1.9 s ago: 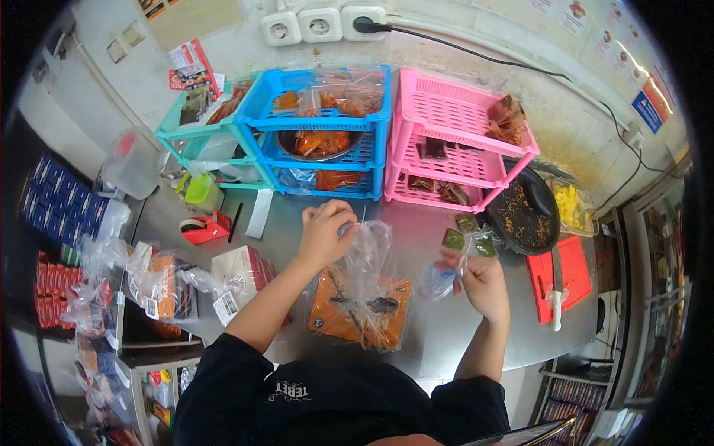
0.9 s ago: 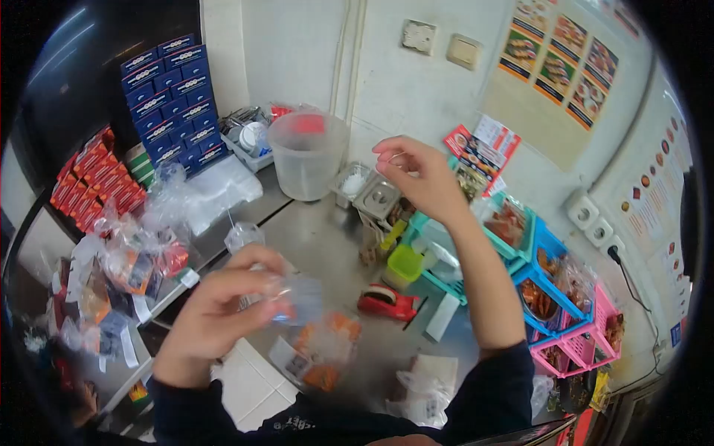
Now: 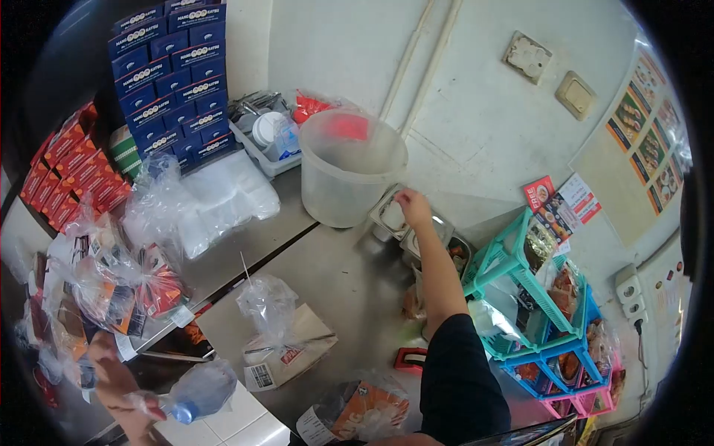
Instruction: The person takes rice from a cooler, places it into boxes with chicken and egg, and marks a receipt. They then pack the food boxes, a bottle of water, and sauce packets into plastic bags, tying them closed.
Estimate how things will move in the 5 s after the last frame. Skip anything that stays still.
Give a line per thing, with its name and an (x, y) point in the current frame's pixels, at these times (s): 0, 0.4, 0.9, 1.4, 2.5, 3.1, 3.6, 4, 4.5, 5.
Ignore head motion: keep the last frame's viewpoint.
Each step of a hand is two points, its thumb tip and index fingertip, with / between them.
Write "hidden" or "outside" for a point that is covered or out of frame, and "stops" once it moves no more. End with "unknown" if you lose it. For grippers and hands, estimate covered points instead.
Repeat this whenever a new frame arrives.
bagged water bottle with blue cap: (201, 390) outside hidden hidden outside outside outside outside outside outside
thin white tie: hidden (496, 426) hidden hidden hidden hidden hidden hidden (551, 439) hidden
left hand: (158, 392)/(151, 388) outside unknown
right hand: (399, 195)/(396, 192) (527, 411)/(521, 407) unknown

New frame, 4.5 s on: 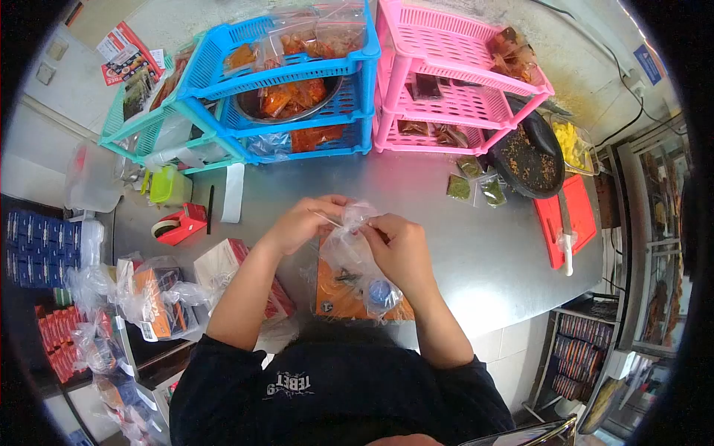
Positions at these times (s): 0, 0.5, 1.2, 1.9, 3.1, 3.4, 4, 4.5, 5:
thin white tie: (329, 220) hidden hidden (362, 228) (367, 230) (368, 227) hidden hidden hidden
left hand: (338, 224)/(357, 217) (346, 227)/(355, 216) (334, 219)/(334, 215) (353, 228)/(356, 219) (358, 232)/(358, 228) (363, 237)/(363, 230) (368, 240)/(361, 232) (249, 182)/(230, 178) (234, 171)/(236, 167)
right hand: (367, 226)/(370, 221) (366, 227)/(368, 227) (358, 230)/(345, 218) (363, 234)/(370, 227) (373, 235)/(374, 227) (375, 236)/(375, 229) (390, 221)/(389, 223) (396, 248)/(417, 220) (275, 300)/(275, 280)

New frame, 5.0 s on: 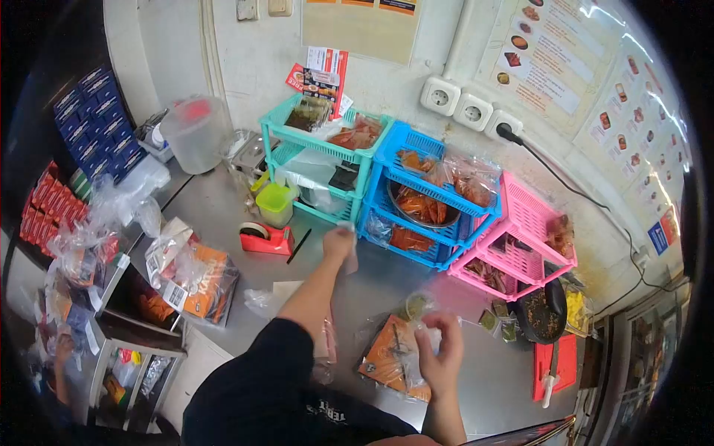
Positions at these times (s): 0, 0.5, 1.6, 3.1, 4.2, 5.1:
bagged water bottle with blue cap: (416, 366) (416, 366) (416, 366) (416, 366) (340, 376) (122, 160)
plastic bag with orange food box: (399, 357) (399, 357) (399, 357) (399, 357) (344, 328) (122, 177)
white paper receipt: (349, 248) (210, 248) hidden (392, 398) hidden (161, 164)
left hand: (352, 232)/(352, 230) (182, 222)/(198, 206) (289, 221)/(295, 213) (389, 401)/(381, 402) (182, 403)/(182, 395) (103, 347)/(103, 342)
right hand: (417, 326)/(428, 313) (234, 274)/(232, 271) (303, 235)/(306, 229) (433, 379)/(446, 371) (438, 86)/(431, 55) (113, 129)/(116, 132)

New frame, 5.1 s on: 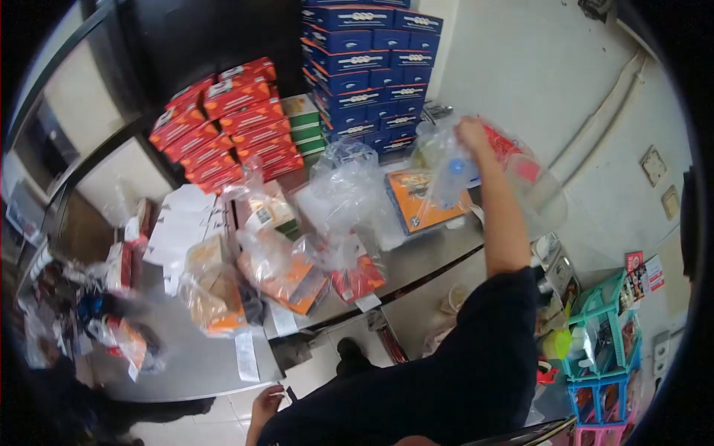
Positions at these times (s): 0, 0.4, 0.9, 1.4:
bagged water bottle with blue cap: (451, 181) (407, 213) stops
white paper receipt: (479, 214) (461, 220) stops
plastic bag with white and red box and sauce cup: (446, 329) (446, 329) (453, 319) (420, 283)
left hand: (280, 393)/(279, 386) (291, 365)/(295, 359) (287, 366)/(292, 360) (300, 376)/(307, 368)
right hand: (455, 123)/(452, 128) (465, 239)/(476, 197) (480, 271)/(474, 271) (417, 291)/(432, 263)

